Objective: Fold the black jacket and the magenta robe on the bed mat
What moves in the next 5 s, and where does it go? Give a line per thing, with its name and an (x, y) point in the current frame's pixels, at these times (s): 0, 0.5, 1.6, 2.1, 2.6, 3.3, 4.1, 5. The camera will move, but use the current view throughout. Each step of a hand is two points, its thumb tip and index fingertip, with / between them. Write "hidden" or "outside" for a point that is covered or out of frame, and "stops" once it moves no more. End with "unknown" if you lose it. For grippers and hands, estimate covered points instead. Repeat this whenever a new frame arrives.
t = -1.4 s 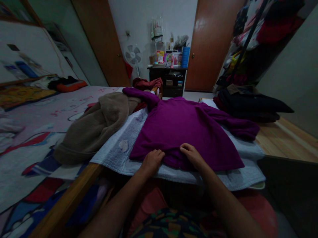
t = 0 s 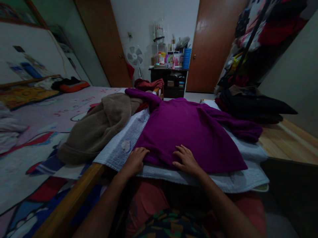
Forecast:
left hand: (139, 160)/(150, 152) (142, 158)/(148, 151) (160, 151)/(160, 144) (156, 141)/(149, 134) (161, 138)/(160, 131) (180, 148)/(181, 141) (193, 148)/(193, 141) (212, 145)/(211, 138)
right hand: (174, 164)/(172, 155) (174, 164)/(172, 155) (174, 164)/(173, 150) (174, 164)/(173, 151) (176, 162)/(175, 149) (194, 154)/(198, 145) (201, 146)/(200, 139) (221, 137)/(223, 130)

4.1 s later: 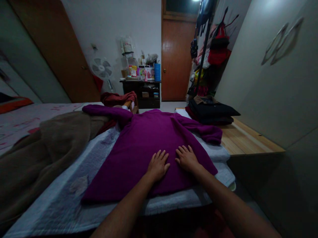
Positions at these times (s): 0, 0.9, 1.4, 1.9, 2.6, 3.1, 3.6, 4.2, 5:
magenta robe: (154, 145) (155, 145) (158, 145) (158, 144) (159, 144) (161, 144) (166, 143) (170, 143) (161, 144)
left hand: (169, 163)/(169, 154) (186, 155)/(185, 148) (184, 150)/(183, 142) (185, 150)/(182, 142) (192, 156)/(184, 142) (188, 153)/(184, 143) (186, 152)/(184, 143) (188, 152)/(183, 142) (182, 155)/(179, 144)
right hand: (176, 158)/(175, 151) (192, 145)/(194, 137) (195, 144)/(194, 144) unknown

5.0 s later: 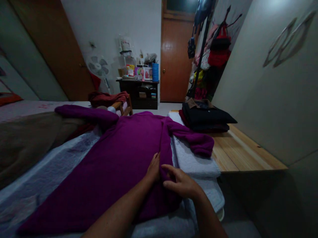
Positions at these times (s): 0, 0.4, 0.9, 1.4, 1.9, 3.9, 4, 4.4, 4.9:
magenta robe: (139, 155) (133, 155) (134, 155) (129, 156) (129, 158) (120, 161) (120, 160) (124, 159) (121, 158)
left hand: (166, 168)/(164, 155) (166, 157)/(166, 148) (164, 175)/(166, 164) (151, 146)/(157, 148) (145, 149)/(143, 145) (99, 151)/(101, 150) (101, 153)/(99, 148) (110, 164)/(115, 155) (87, 143)/(87, 139)
right hand: (166, 182)/(162, 166) (186, 153)/(186, 150) (206, 150)/(203, 146) (158, 150)/(152, 143) (178, 170)/(179, 162) (141, 207)/(137, 199) (136, 206)/(137, 198) (143, 171)/(148, 157) (138, 177)/(142, 160)

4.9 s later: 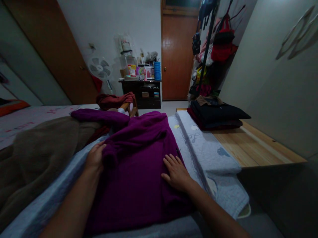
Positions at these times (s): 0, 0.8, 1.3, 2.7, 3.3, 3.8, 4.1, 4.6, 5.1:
magenta robe: (142, 159) (144, 157) (143, 156) (141, 158) (142, 159) (144, 152) (144, 148) stops
left hand: (109, 146)/(108, 142) (139, 146)/(143, 142) (131, 134)/(133, 133) (177, 168)/(177, 156) (178, 203)/(176, 177) (157, 142)/(157, 139) (156, 134)/(151, 128) (156, 135)/(153, 127) unknown
right hand: (161, 176)/(162, 159) (167, 169)/(163, 170) (163, 170)/(160, 171) (184, 196)/(186, 174) (186, 177)/(182, 166) (171, 141)/(167, 141) (165, 131)/(162, 128) (160, 137)/(160, 131) (162, 137)/(160, 131)

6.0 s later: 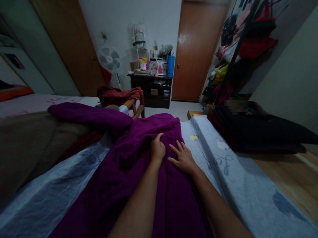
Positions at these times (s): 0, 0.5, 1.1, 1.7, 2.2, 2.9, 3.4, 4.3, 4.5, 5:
magenta robe: (148, 165) (148, 162) (148, 157) (147, 159) stops
left hand: (161, 143)/(162, 133) (174, 144)/(176, 139) (180, 153)/(181, 144) (183, 155)/(183, 145) (173, 145)/(176, 142) (171, 147)/(171, 141) (170, 146)/(171, 141) (158, 144)/(161, 142) stops
right hand: (168, 159)/(170, 145) (179, 146)/(174, 142) (178, 120)/(178, 117) (178, 117)/(178, 116) (174, 125)/(177, 122) (168, 125)/(174, 122) (170, 127)/(173, 123) (170, 126)/(171, 122) (173, 132)/(173, 126) (170, 134)/(170, 129)

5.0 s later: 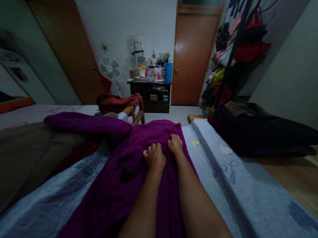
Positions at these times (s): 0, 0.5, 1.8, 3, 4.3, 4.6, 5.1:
magenta robe: (148, 169) (147, 171) (142, 177) stops
left hand: (158, 151)/(160, 148) (160, 152)/(161, 150) (152, 164)/(152, 159) (151, 153)/(152, 143) (150, 151)/(153, 147) (153, 152)/(156, 151) (158, 160)/(155, 159)
right hand: (170, 140)/(171, 135) (167, 140)/(169, 135) (167, 140)/(166, 140) (169, 153)/(165, 154) (164, 153)/(162, 156) (162, 150)/(163, 152) (162, 151)/(162, 153)

